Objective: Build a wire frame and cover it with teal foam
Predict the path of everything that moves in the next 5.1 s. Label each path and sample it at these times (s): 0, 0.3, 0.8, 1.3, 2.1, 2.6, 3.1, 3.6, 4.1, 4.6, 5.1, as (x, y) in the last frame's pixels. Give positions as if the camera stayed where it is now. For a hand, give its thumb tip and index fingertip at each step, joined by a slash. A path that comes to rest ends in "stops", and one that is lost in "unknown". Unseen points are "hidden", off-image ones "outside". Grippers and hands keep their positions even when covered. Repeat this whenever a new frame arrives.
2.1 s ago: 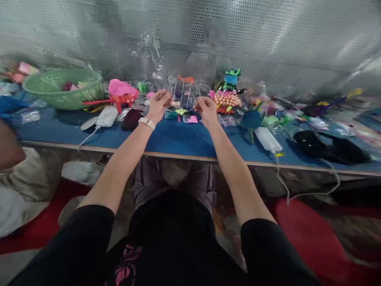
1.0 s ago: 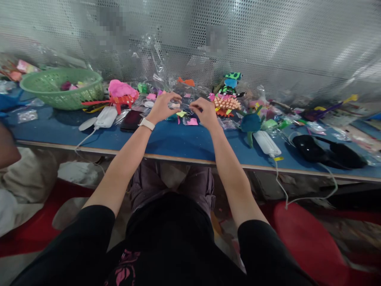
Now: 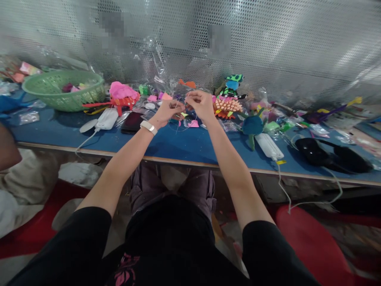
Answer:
left hand: (187, 108)/(183, 109) (188, 110)/(183, 111) (189, 110)/(184, 111) (189, 111)/(184, 112) (191, 111)/(185, 112) (188, 110)/(184, 111) (191, 109)/(185, 109) (195, 105)/(188, 110) (194, 106)/(186, 110) (191, 107)/(185, 108) (190, 107)/(188, 105)
right hand: (182, 95)/(185, 95) (184, 98)/(184, 98) (185, 99)/(185, 98) (183, 100)/(186, 93) (184, 100)/(185, 95) (184, 100)/(185, 93) (189, 98)/(189, 94) (184, 98)/(186, 92) stops

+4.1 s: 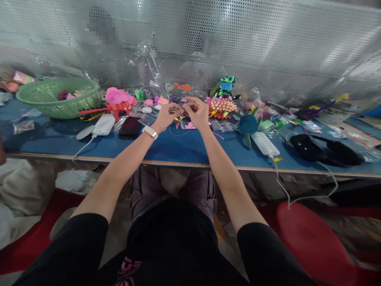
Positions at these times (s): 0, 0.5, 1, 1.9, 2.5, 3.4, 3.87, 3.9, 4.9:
right hand: (181, 102)/(181, 99) (182, 104)/(180, 101) (181, 102)/(179, 101) (181, 104)/(184, 104) (184, 111)/(182, 107) (182, 111)/(179, 109) (180, 102)/(183, 110) (180, 102)/(183, 110) (181, 105)/(178, 103)

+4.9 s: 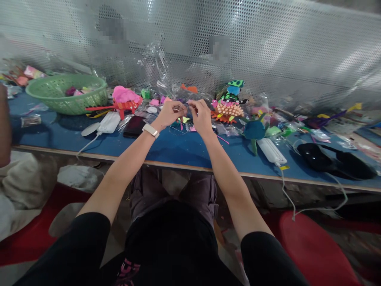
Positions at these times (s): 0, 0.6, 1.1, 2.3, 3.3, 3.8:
right hand: (187, 106)/(184, 104) (184, 106)/(186, 112) (187, 112)/(188, 114) (188, 108)/(188, 112) (188, 108)/(185, 107) (188, 108)/(183, 107)

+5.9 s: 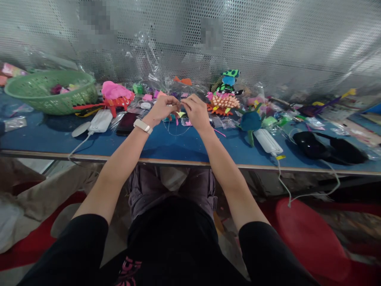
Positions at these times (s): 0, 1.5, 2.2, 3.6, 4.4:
left hand: (179, 109)/(179, 108) (184, 108)/(180, 108) (183, 107)/(181, 106) (181, 97)/(176, 99) (183, 100)/(177, 103)
right hand: (181, 102)/(176, 104) (181, 102)/(182, 106) (178, 101)/(183, 105) (184, 97)/(182, 108) (185, 101)/(181, 111)

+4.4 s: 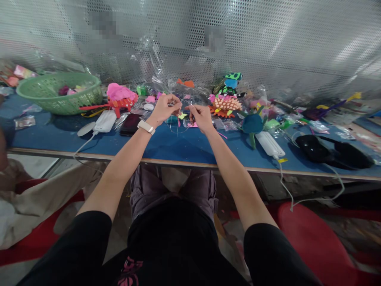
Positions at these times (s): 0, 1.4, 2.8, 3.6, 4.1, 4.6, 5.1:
silver wire frame: (180, 118) (184, 97) (185, 122) (188, 121) (184, 122) stops
left hand: (185, 102)/(180, 105) (174, 88)/(168, 89) (184, 102)/(183, 103) (183, 103)/(178, 110) (179, 107)/(176, 108) (178, 112)/(177, 112) (179, 111)/(178, 110)
right hand: (188, 103)/(184, 113) (187, 108)/(188, 114) (181, 97)/(184, 111) (179, 101)/(186, 112) stops

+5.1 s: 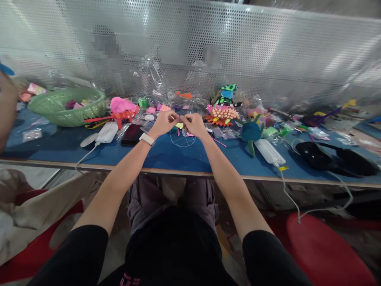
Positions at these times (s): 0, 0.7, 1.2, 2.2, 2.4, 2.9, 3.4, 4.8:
left hand: (178, 121)/(178, 121) (179, 123)/(179, 123) (177, 121)/(177, 122) (182, 114)/(178, 119) (180, 115)/(178, 117) (181, 113)/(180, 115) (182, 116)/(177, 121) (188, 121)/(184, 124)

